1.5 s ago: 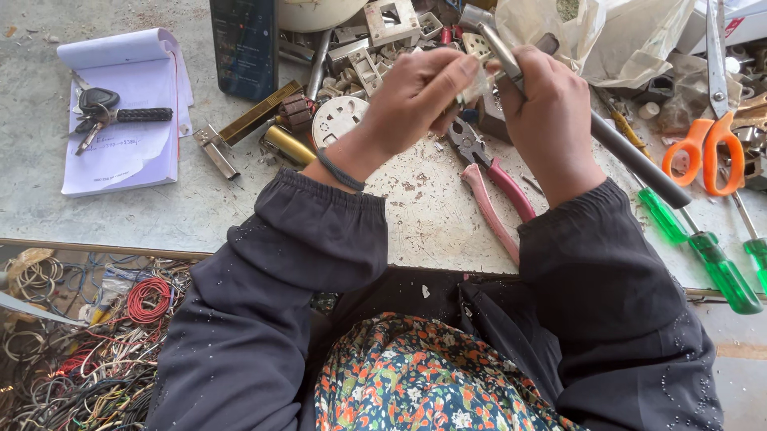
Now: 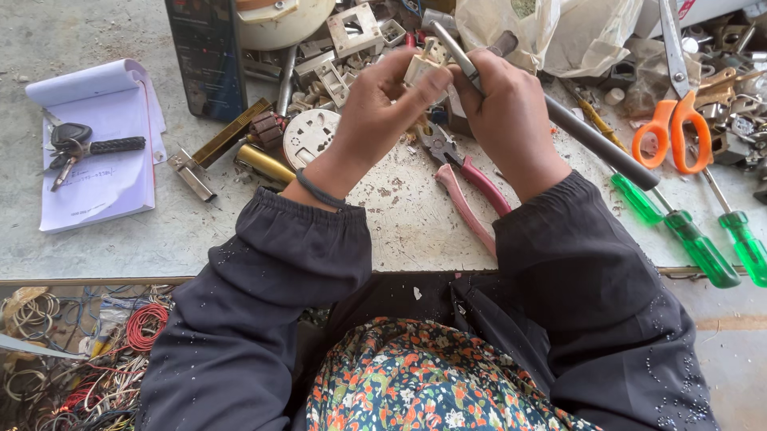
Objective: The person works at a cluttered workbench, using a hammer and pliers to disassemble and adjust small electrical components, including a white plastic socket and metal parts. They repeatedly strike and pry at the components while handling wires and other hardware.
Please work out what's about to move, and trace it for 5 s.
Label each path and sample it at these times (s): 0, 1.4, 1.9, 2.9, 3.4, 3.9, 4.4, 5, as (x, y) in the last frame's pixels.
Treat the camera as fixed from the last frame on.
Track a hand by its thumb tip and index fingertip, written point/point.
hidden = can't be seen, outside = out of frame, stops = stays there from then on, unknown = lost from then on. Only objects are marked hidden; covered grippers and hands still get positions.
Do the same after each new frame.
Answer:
white two-pin plug: (424, 72) (469, 213) (413, 79) (415, 76) (411, 76) (411, 80) (413, 81) (428, 107)
grey metal long-nose pliers: (467, 69) (630, 15) (468, 84) (471, 71) (462, 79) (455, 86) (456, 84) (466, 86)
left hand: (436, 74)/(443, 81) (452, 170)/(473, 200) (422, 88)/(424, 76) (414, 79)/(425, 79) (409, 74)/(425, 78) (414, 78)/(423, 81) (418, 83)/(427, 86) (418, 91)/(441, 113)
right hand: (455, 71)/(466, 73) (583, 9)/(574, 11) (455, 93)/(465, 81) (462, 88)/(460, 71) (453, 96)/(447, 66) (448, 101)/(447, 70) (445, 98)/(452, 88) (457, 96)/(472, 97)

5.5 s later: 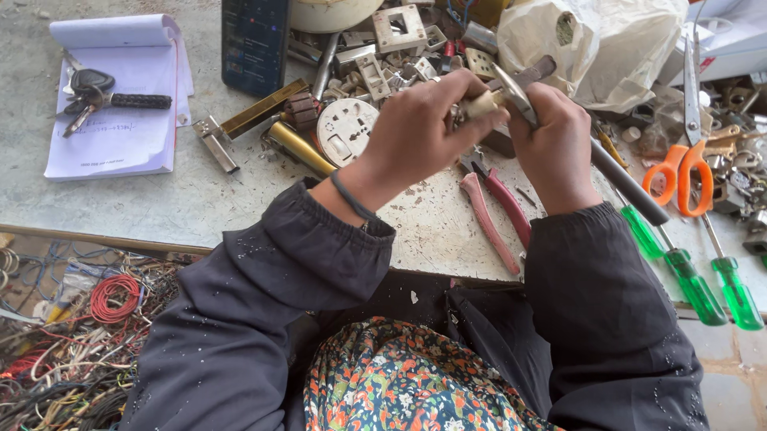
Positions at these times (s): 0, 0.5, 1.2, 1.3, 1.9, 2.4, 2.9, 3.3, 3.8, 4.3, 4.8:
white two-pin plug: (479, 105) (473, 117) (475, 113) (482, 111) (483, 113) (480, 109) (482, 104) (491, 110) (492, 127) (484, 110) (490, 130)
grey metal long-nose pliers: (518, 99) (512, 111) (513, 105) (511, 106) (518, 102) (522, 108) (522, 104) (520, 108) (522, 110) (519, 102) (528, 112)
left hand: (500, 125)/(479, 105) (471, 85)/(481, 136) (491, 118)/(477, 112) (488, 114)/(478, 117) (501, 135)/(480, 90) (498, 121)/(496, 124) (496, 113)/(492, 113) (496, 100)/(492, 122) (490, 102)/(499, 142) (507, 131)/(487, 96) (489, 101)/(496, 145)
right hand: (511, 105)/(521, 109) (497, 113)/(506, 115) (499, 111)/(518, 116) (503, 112)/(520, 116) (512, 107)/(529, 114) (511, 108)/(526, 115) (509, 103)/(524, 113) (509, 108)/(523, 117) (521, 110)/(531, 114) stops

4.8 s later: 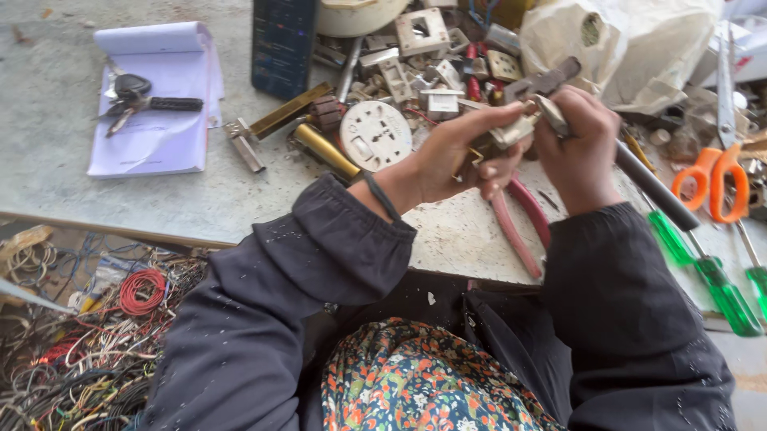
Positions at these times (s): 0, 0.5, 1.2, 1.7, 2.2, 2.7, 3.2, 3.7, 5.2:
white two-pin plug: (511, 131) (507, 121) (486, 99) (476, 97) (478, 101) (478, 108) (479, 105) (475, 124) (490, 122)
grey metal long-nose pliers: (550, 114) (526, 115) (563, 82) (600, 66) (595, 67) (578, 73) (570, 78) (580, 75) (500, 128)
left hand: (511, 102)/(517, 145) (519, 135)/(496, 131) (500, 105)/(503, 118) (488, 102)/(498, 97) (489, 105)/(500, 91) (481, 93)/(502, 89) (486, 103)/(502, 90) (476, 98)/(491, 98) (499, 129)/(496, 109)
right hand: (543, 111)/(549, 119) (541, 111)/(560, 127) (561, 92)/(602, 88) (602, 84)/(590, 84) (590, 96)/(585, 86) (576, 102)/(572, 93) (569, 106)/(567, 98) (574, 95)/(569, 94) (510, 133)/(511, 121)

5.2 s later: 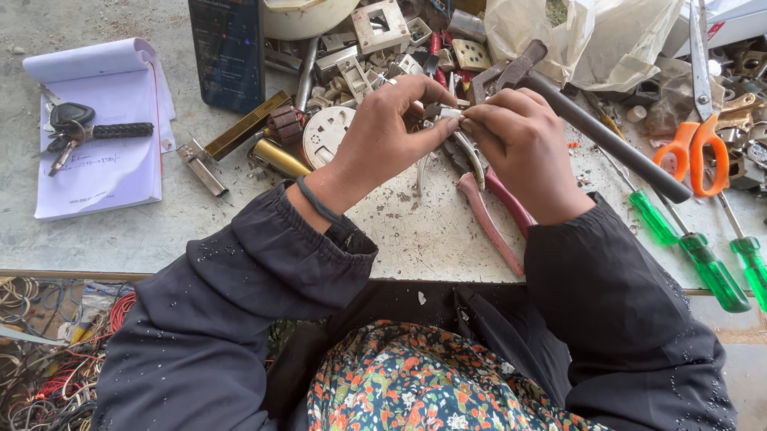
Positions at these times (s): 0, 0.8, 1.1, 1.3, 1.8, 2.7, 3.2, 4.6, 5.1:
white two-pin plug: (446, 116) (431, 91) (415, 96) (419, 107) (434, 100) (428, 75) (435, 81) (417, 62) (416, 59)
grey metal long-nose pliers: (453, 146) (453, 146) (453, 146) (415, 120) (419, 97) (445, 112) (441, 116) stops
left hand: (455, 123)/(450, 103) (441, 98)/(433, 82) (420, 94)/(409, 86) (429, 106)/(415, 96) (439, 99)/(442, 97) (424, 71)/(433, 58) (435, 84)/(444, 68) (431, 76)/(422, 49) (433, 75)/(420, 45)
right hand: (469, 125)/(469, 113) (460, 116)/(466, 104) (445, 140)/(456, 117) (450, 141)/(450, 116) (469, 114)/(468, 89) (459, 140)/(489, 112) (476, 141)/(488, 113) (447, 158)/(462, 107) (444, 161)/(461, 110)

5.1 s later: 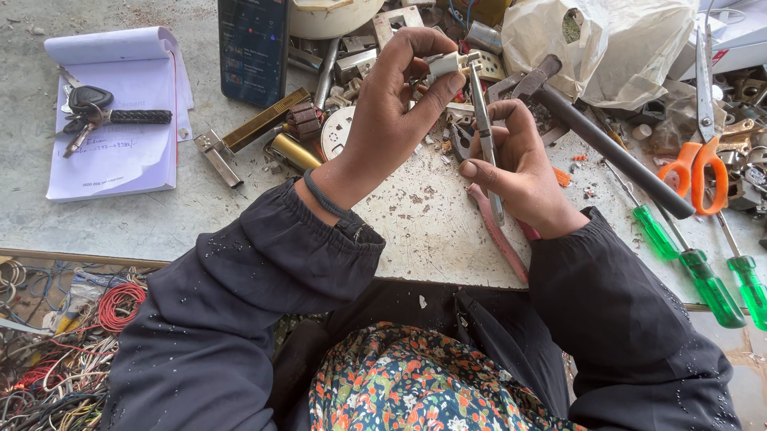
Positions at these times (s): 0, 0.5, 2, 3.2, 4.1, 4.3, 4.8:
white two-pin plug: (446, 66) (445, 67) (445, 72) (458, 118) (470, 152) (459, 119) (453, 98)
grey metal long-nose pliers: (483, 126) (481, 127) (487, 129) (510, 125) (713, 78) (620, 100) (555, 112)
left hand: (460, 83)/(451, 53) (460, 81)/(449, 55) (460, 87)/(452, 59) (453, 88)/(462, 110) (462, 128)/(472, 163) (459, 112)/(471, 134) (454, 108)/(466, 98)
right hand: (463, 167)/(482, 119) (466, 166)/(484, 119) (464, 177)/(472, 128) (513, 133)/(509, 109) (643, 72)/(626, 82) (590, 100)/(585, 103) (537, 156)/(525, 101)

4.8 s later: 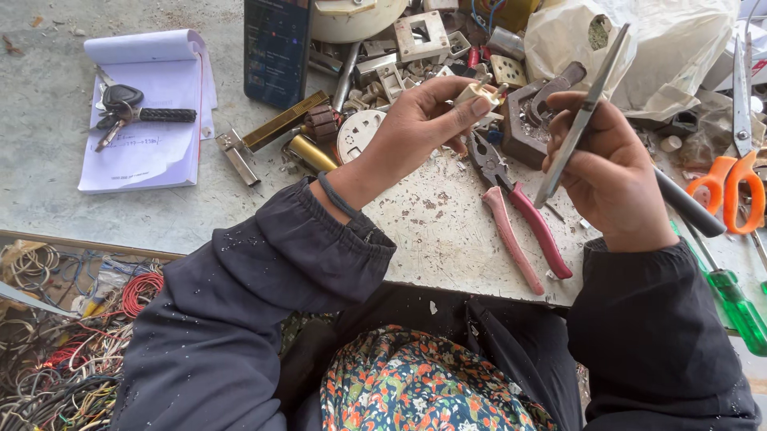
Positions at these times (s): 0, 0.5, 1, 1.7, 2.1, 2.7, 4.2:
white two-pin plug: (477, 98) (478, 107) (476, 105) (481, 111) (491, 121) (471, 133) (480, 157)
grey metal long-nose pliers: (582, 116) (516, 147) (511, 153) (516, 144) (533, 128) (524, 139) (527, 151)
left hand: (478, 108)/(490, 99) (490, 117)/(493, 100) (490, 116)/(493, 100) (493, 125)/(490, 102) (507, 141)/(509, 106) (503, 145)/(488, 122) (493, 124)/(512, 147)
right hand: (562, 160)/(551, 104) (510, 186)/(492, 143) (517, 186)/(490, 147) (503, 167)/(494, 137) (528, 147)/(536, 111) (513, 152)/(534, 131) (520, 163)/(525, 147)

